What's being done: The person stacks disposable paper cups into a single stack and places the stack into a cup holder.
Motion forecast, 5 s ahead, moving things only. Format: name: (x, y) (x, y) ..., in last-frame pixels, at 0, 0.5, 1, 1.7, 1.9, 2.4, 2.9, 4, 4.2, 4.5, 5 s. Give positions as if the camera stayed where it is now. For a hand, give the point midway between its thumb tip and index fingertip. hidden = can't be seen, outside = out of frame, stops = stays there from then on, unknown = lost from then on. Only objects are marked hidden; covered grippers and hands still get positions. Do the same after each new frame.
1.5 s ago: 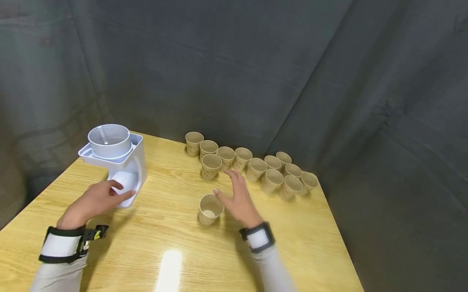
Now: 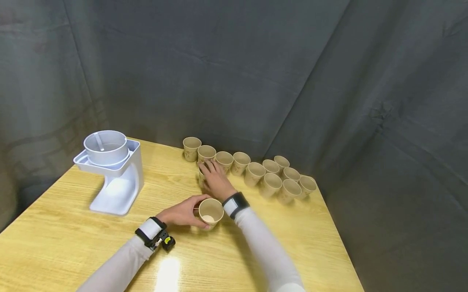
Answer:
brown paper cup: (210, 213) (210, 214) (210, 213) (210, 211) (208, 212) (203, 207) (202, 209) stops
brown paper cup: (204, 175) (206, 177) (216, 182) (224, 182) (219, 190) (209, 192) (205, 193) (203, 197) stops
left hand: (215, 217) (214, 217) (214, 218) (215, 212) (215, 210) (211, 205) (209, 202) (208, 200) (208, 203) stops
right hand: (202, 173) (203, 175) (213, 180) (217, 181) (213, 187) (204, 191) (200, 194) (199, 199) (200, 192) (211, 166) (219, 159)

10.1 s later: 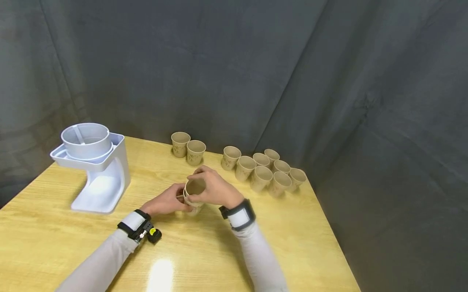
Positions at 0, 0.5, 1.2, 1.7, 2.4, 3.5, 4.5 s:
brown paper cup: (195, 152) (195, 152) (195, 152) (195, 152) (193, 152) (198, 154) (215, 170)
right hand: (187, 190) (187, 192) (186, 192) (190, 163) (192, 145) (194, 146) (212, 166)

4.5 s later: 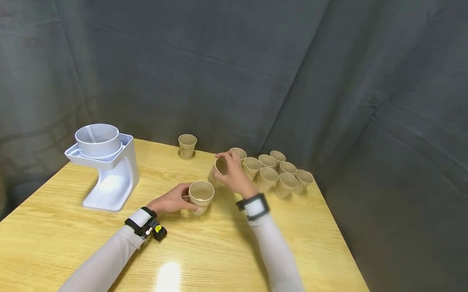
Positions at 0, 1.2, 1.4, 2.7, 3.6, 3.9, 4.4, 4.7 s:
brown paper cup: (219, 170) (208, 182) (205, 186) (198, 192) stops
right hand: (216, 165) (204, 174) (199, 179) (189, 191) (189, 191) (191, 174) (188, 150) (187, 145)

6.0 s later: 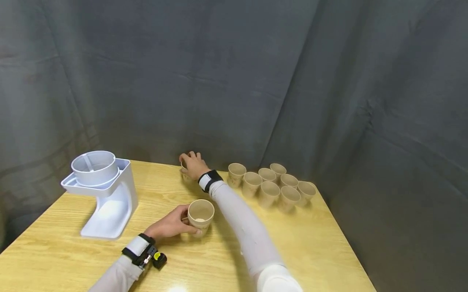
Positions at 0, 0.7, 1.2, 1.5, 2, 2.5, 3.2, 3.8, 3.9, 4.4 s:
brown paper cup: (186, 170) (198, 182) (208, 187) (212, 193) (217, 188) (218, 185) (205, 198) (200, 204) (198, 206) (196, 209)
right hand: (180, 166) (193, 178) (203, 186) (206, 192) (213, 184) (217, 176) (202, 187) (192, 202) (190, 206) (188, 210)

